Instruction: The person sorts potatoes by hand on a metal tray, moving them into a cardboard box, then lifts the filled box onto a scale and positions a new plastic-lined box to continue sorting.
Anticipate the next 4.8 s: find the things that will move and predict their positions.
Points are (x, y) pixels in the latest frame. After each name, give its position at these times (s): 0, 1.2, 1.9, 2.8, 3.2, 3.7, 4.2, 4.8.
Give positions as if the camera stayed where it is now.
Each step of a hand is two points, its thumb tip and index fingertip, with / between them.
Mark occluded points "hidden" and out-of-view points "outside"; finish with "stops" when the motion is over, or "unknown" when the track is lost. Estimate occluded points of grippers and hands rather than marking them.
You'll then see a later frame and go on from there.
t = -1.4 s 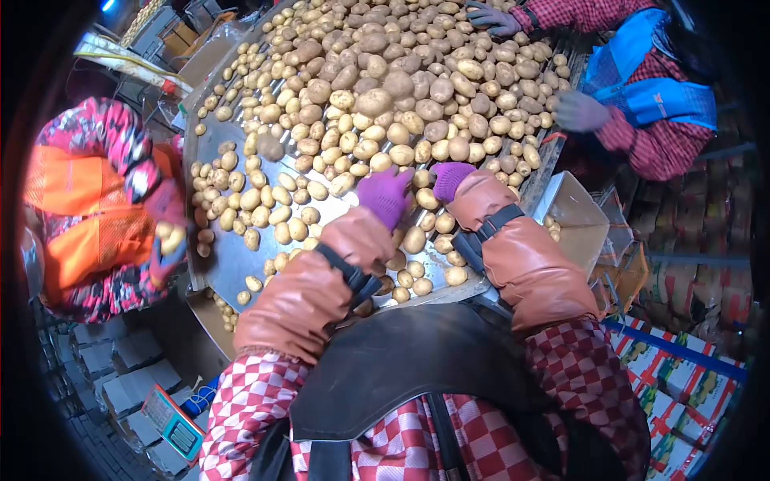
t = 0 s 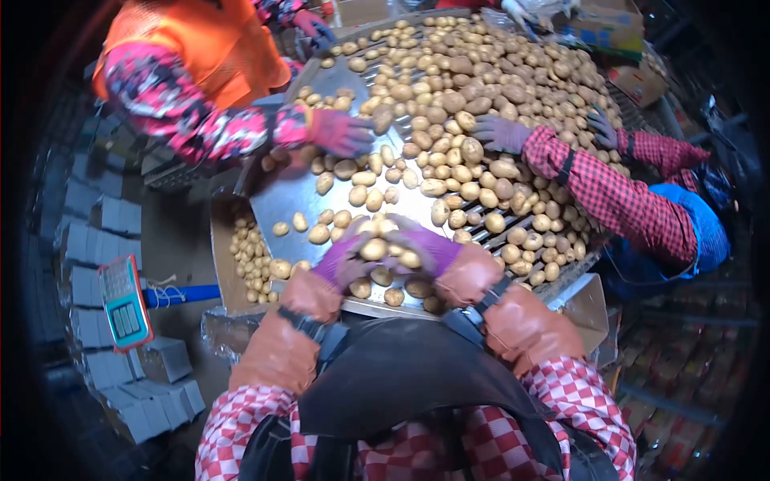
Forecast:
handful of yellow potatoes: hidden hidden hidden (397, 181) (414, 219) (366, 269) hidden hidden
left hand: (382, 257)/(388, 228) (430, 179)/(432, 160) (438, 178)/(444, 160) (396, 179)/(411, 165) (415, 230)/(422, 200) (342, 247)/(367, 246) (360, 220)/(354, 204) (417, 215)/(429, 192)
right hand: (395, 238)/(382, 225) (463, 212)/(480, 189) (485, 173)/(489, 159) (439, 156)/(433, 147) (449, 192)/(459, 179) (401, 278)/(399, 251) (425, 253)/(421, 237) (530, 300)/(546, 286)

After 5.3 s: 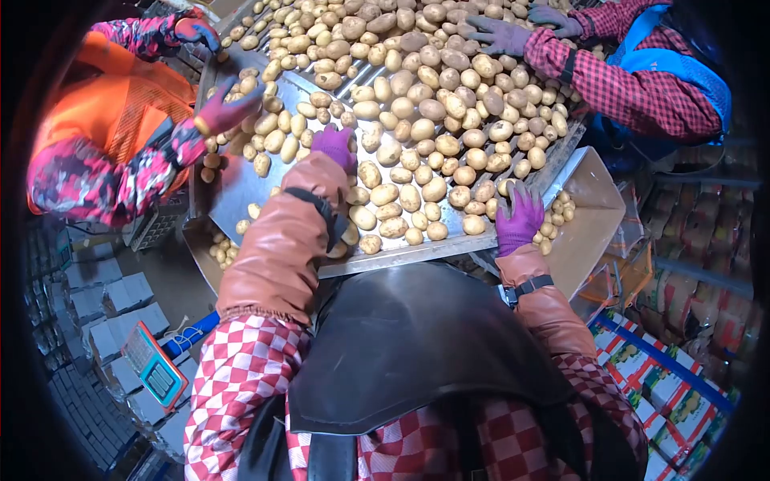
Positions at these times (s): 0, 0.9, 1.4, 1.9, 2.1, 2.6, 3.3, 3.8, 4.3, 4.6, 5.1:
small yellow potato: hidden hidden hidden hidden hidden hidden hidden hidden (274, 259) (258, 250) hidden
left hand: (350, 157)/(349, 135) (419, 204)/(440, 186) (401, 185)/(413, 168) (239, 246)/(219, 230) (362, 238)/(369, 216) (435, 238)/(452, 232) (430, 243)/(454, 226) (427, 237)/(446, 219) (430, 232)/(447, 211) (270, 252)/(246, 228) (322, 241)/(304, 223)

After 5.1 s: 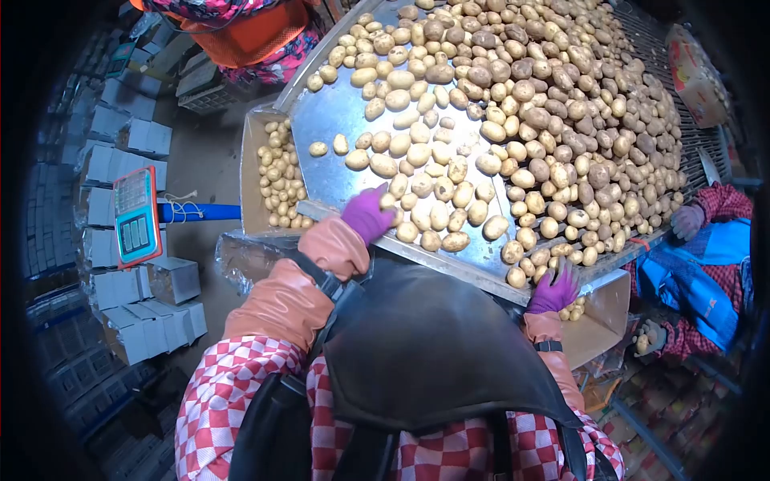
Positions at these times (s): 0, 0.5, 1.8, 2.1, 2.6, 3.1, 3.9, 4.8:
few small yellow potatoes: (387, 202) (358, 143) (289, 151) hidden hidden hidden hidden hidden
small yellow potato: hidden (386, 111) (386, 111) (387, 121) (329, 133) hidden hidden hidden
left hand: (392, 210)/(384, 184) (364, 143)/(350, 123) (307, 156)/(294, 134) (375, 143)/(379, 117) (329, 149)/(312, 129) (327, 182)/(312, 170) (324, 185)/(315, 170) (286, 160)/(273, 156)
right hand: (549, 271)/(562, 257) (550, 270)/(562, 257) (550, 271)/(561, 256) (549, 269)/(560, 255) (550, 270)/(560, 256) (548, 270)/(561, 257) (420, 189)/(428, 159) (414, 183)/(422, 157)

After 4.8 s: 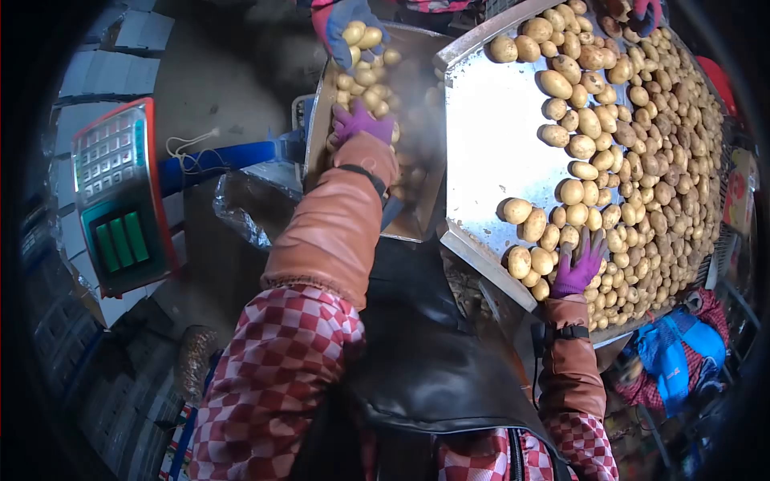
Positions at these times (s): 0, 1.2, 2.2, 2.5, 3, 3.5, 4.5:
left hand: (387, 117)/(362, 102) (389, 209)/(387, 187) (385, 163)/(382, 157) (384, 159)/(382, 151) (385, 172)/(386, 163) (391, 188)/(395, 172) (427, 180)/(427, 168)

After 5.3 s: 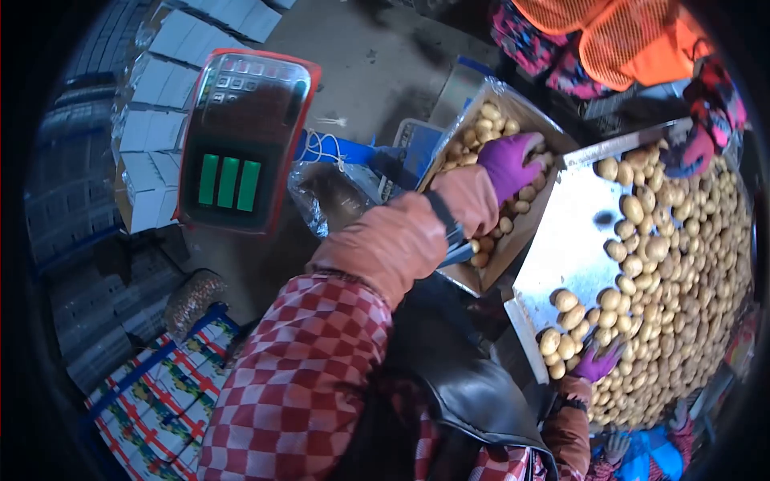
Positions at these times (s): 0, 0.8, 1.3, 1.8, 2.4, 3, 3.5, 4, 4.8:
cardboard box of small potatoes: (493, 186) (493, 186) (479, 192) (470, 191) (473, 188) (458, 185) (462, 185) stops
left hand: (547, 170)/(544, 145) (453, 200)/(451, 178) (421, 184)/(415, 180) (412, 198)/(405, 196) (414, 196)/(406, 194) (395, 196)/(387, 191) (474, 194)/(485, 181) (487, 187)/(497, 177) (488, 218)/(486, 210)
right hand: (597, 341)/(621, 335) (597, 341)/(623, 335) (601, 349)/(624, 341) (470, 317)/(495, 300) (489, 268)/(500, 263) (481, 264)/(485, 257) (480, 280)/(498, 268) (488, 350)/(491, 320) (534, 331)/(543, 314)

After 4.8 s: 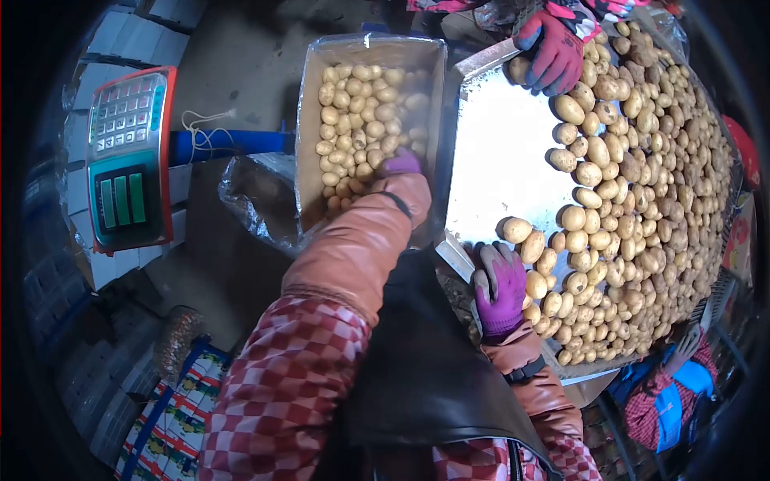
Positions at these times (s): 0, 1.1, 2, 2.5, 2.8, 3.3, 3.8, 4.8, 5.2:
left hand: (412, 167)/(409, 161) (402, 234)/(411, 192) (303, 196)/(291, 182) (403, 166)/(396, 159) (406, 148)/(399, 145) (421, 206)/(431, 194) (416, 256)/(416, 249) (338, 231)/(331, 222) (333, 246)/(322, 232)
right hand: (481, 274)/(485, 251) (476, 281)/(478, 264) (473, 285)/(478, 264) (474, 278)/(478, 256) (475, 277)/(479, 254) (473, 283)/(477, 263) (475, 295)/(476, 274) (554, 323)/(578, 309) (550, 326)/(572, 311)

